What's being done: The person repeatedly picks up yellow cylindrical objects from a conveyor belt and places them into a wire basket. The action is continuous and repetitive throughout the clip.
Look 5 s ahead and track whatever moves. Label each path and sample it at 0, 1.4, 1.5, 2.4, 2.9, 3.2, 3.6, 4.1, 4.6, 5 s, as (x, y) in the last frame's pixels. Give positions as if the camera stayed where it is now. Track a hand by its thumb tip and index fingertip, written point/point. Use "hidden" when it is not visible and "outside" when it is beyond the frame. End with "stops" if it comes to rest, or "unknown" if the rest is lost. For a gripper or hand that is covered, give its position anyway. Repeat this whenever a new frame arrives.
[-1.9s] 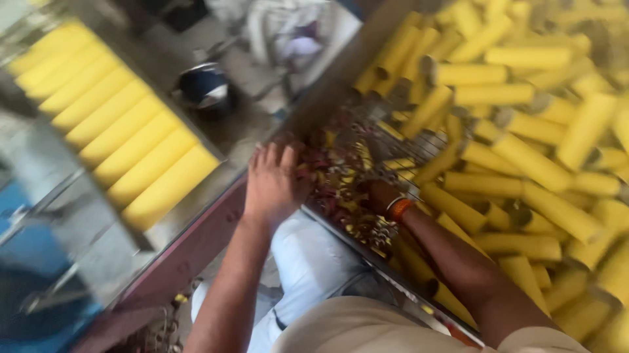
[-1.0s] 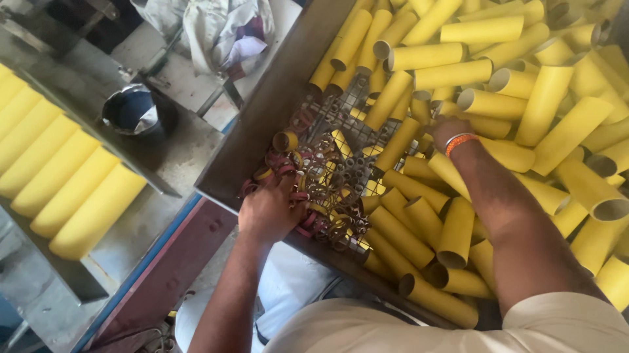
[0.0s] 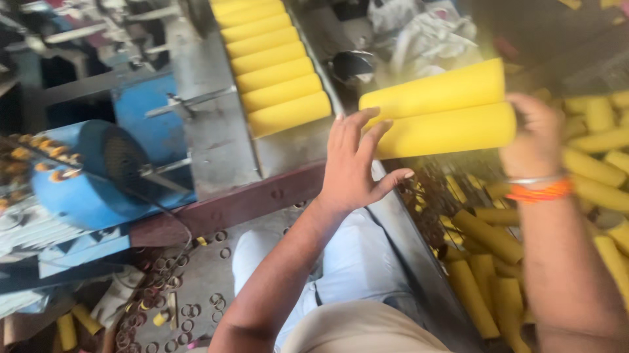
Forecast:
yellow cardboard tube: (432, 90) (280, 88) stops
yellow cardboard tube: (444, 132) (287, 109) stops
yellow cardboard tube: hidden hidden hidden hidden (472, 117) (347, 105) (283, 118) (276, 95) stops
yellow cardboard tube: hidden hidden hidden hidden (473, 156) (374, 134) (297, 140) (282, 123) stops
left hand: (406, 174)/(386, 126) (421, 199)/(422, 181) (423, 197)/(423, 181) (429, 195)/(419, 179) (448, 189)/(435, 109) (380, 162)/(364, 75) (306, 161)/(296, 98) (404, 179)/(399, 132) (428, 215)/(431, 191) (435, 211)/(439, 191)
right hand: (489, 113)/(489, 103) (432, 223)/(436, 212) (434, 211)/(435, 202) (435, 212)/(436, 210) (508, 130)/(509, 120) (405, 105)/(405, 101) (336, 110)/(341, 108) (466, 228)/(469, 222) (434, 240)/(432, 236) (419, 256)/(418, 251)

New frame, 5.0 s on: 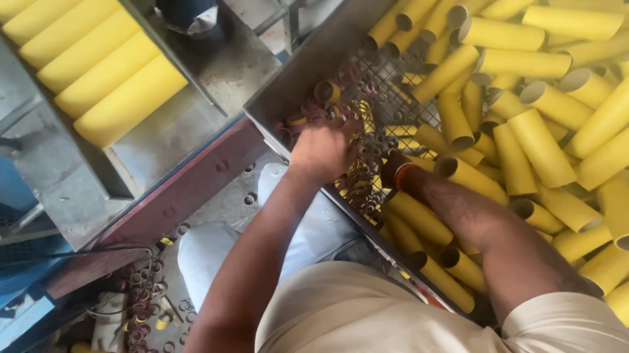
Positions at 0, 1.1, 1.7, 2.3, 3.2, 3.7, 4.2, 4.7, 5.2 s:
yellow cardboard tube: hidden (150, 112) (104, 98) stops
yellow cardboard tube: hidden (202, 132) (154, 151) (121, 108) stops
yellow cardboard tube: hidden hidden hidden hidden hidden (365, 109) (136, 109) (131, 132) (93, 96)
yellow cardboard tube: hidden hidden hidden hidden hidden (391, 165) (162, 147) (160, 159) (118, 125)
left hand: (358, 150)/(356, 125) (228, 147)/(134, 80) (230, 128)/(195, 71) (356, 163)/(349, 122) (352, 153)/(345, 119) (342, 163)/(305, 95) (214, 143)/(164, 106) (205, 154)/(178, 114) (347, 171)/(343, 146)
right hand: (380, 184)/(380, 179) (204, 83)/(207, 83) (267, 237)/(253, 221) (449, 173)/(436, 160) (422, 171)/(418, 146) (431, 104)/(427, 84) (184, 70)/(168, 49) (356, 97)/(356, 88) (402, 161)/(402, 143)

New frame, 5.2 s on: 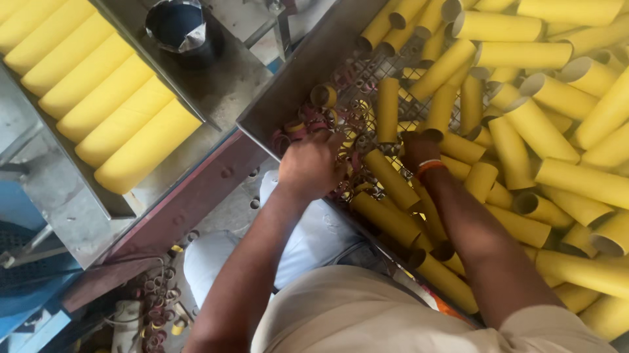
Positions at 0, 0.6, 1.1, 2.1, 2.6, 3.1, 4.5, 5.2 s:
yellow cardboard tube: (391, 179) (391, 179) (364, 134) (166, 130) (80, 72) stops
yellow cardboard tube: hidden hidden (387, 174) (244, 144) (202, 151) (165, 152) (91, 95) (91, 95)
left hand: (346, 165)/(341, 140) (346, 164)/(334, 143) (358, 162)/(339, 113) (180, 148)/(159, 124) (220, 165)/(189, 126) (207, 165)/(179, 130) (353, 156)/(343, 147) (347, 161)/(335, 147)
right hand: (403, 153)/(402, 135) (381, 168)/(365, 147) (386, 140)/(378, 129) (267, 89)/(255, 81) (244, 133)/(238, 106) (380, 122)/(384, 111) (414, 135)/(412, 128) (407, 115)/(407, 113)

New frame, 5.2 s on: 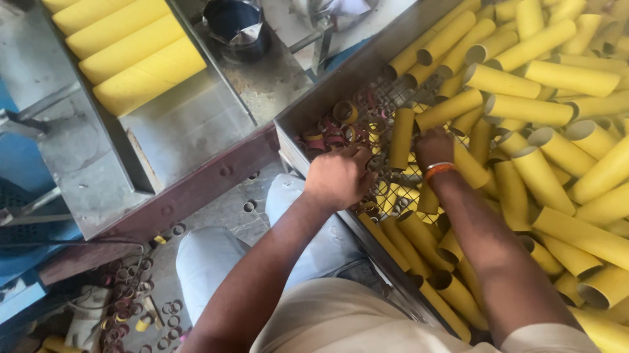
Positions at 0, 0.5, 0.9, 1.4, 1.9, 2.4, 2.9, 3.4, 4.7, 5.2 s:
yellow cardboard tube: hidden hidden (438, 104) (172, 77) (159, 101) (125, 38) stops
yellow cardboard tube: hidden hidden (406, 150) (183, 118) (172, 134) (142, 58) stops
yellow cardboard tube: hidden hidden hidden hidden hidden hidden hidden (402, 161) (131, 63) (131, 63)
yellow cardboard tube: hidden hidden hidden hidden hidden hidden hidden (413, 185) (148, 90) (148, 90)
yellow cardboard tube: hidden hidden hidden hidden hidden hidden hidden (395, 121) (395, 121) (428, 90)
left hand: (373, 175)/(362, 160) (370, 174)/(360, 159) (382, 185)/(373, 117) (225, 134)/(165, 47) (212, 127)/(203, 74) (361, 167)/(363, 144) (360, 172)/(359, 146) (374, 171)/(366, 136) (339, 145)/(336, 118) (356, 156)/(349, 133)
right hand: (420, 144)/(420, 142) (403, 157)/(412, 154) (471, 112)/(458, 100) (242, 71)/(212, 54) (376, 121)/(375, 111) (401, 177)/(412, 158) (423, 159)/(436, 146) (424, 159)/(422, 153) (412, 148)/(418, 144) (406, 123)/(408, 114)

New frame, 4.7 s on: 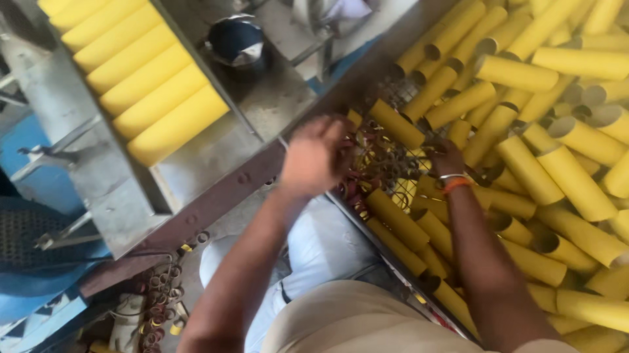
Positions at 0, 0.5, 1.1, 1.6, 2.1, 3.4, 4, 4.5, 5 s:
yellow cardboard tube: (397, 124) (433, 93) (377, 237) (103, 188) (162, 133) (149, 95) (149, 95) (149, 95) hidden
yellow cardboard tube: hidden hidden (418, 227) (221, 153) (201, 144) (153, 104) stops
yellow cardboard tube: hidden hidden hidden hidden hidden hidden (233, 111) (200, 136) (147, 103)
yellow cardboard tube: hidden hidden hidden hidden hidden hidden (241, 147) (219, 160) (165, 128)
left hand: (347, 152)/(342, 126) (365, 160)/(358, 138) (371, 160)/(360, 136) (251, 165)/(203, 117) (222, 156)/(193, 118) (376, 184)/(368, 159) (272, 178)/(219, 129) (236, 178)/(201, 137) (367, 181)/(362, 159)
right hand: (426, 146)/(432, 141) (418, 121)/(421, 111) (394, 180)/(383, 177) (256, 85)/(245, 67) (318, 100)/(317, 92) (435, 203)/(423, 195) (280, 108)/(272, 98) (362, 134)/(358, 123) (423, 201)/(427, 187)

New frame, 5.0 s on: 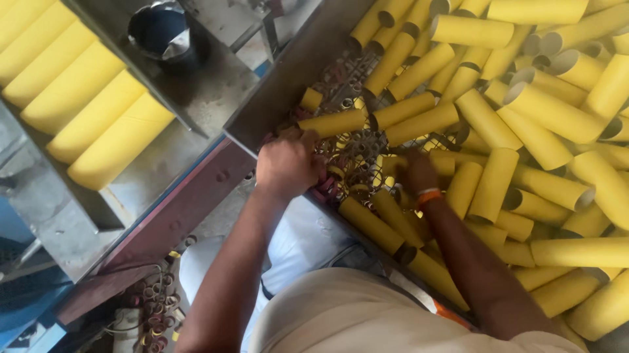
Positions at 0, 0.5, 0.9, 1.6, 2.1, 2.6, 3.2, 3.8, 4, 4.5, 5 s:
yellow cardboard tube: (403, 111) (401, 112) (386, 121) (84, 163) (127, 145) (96, 127) stops
yellow cardboard tube: (421, 126) (395, 141) (392, 145) (153, 164) (159, 162) (116, 150) stops
yellow cardboard tube: (332, 125) (332, 125) (332, 125) (332, 125) (332, 125) (340, 130) (417, 172) (348, 107) (212, 136) (116, 162) (118, 160)
yellow cardboard tube: hidden hidden hidden hidden hidden hidden hidden (370, 142) (272, 155) (171, 166) (135, 189)
left hand: (324, 155)/(316, 133) (319, 153)/(309, 144) (324, 154)/(312, 136) (188, 170)/(137, 135) (164, 164)/(138, 137) (333, 157)/(319, 137) (318, 163)/(312, 141) (321, 173)/(285, 135) (271, 195)/(227, 159) (179, 183)/(143, 153) (220, 173)/(191, 145)
right hand: (398, 170)/(401, 155) (412, 113)/(429, 93) (413, 121)/(418, 111) (159, 106)/(142, 87) (338, 100)/(339, 85) (354, 124)/(365, 98) (444, 155)/(456, 143) (424, 96)/(423, 81) (306, 95)/(300, 72) (166, 133)/(162, 114) (407, 153)/(410, 143)

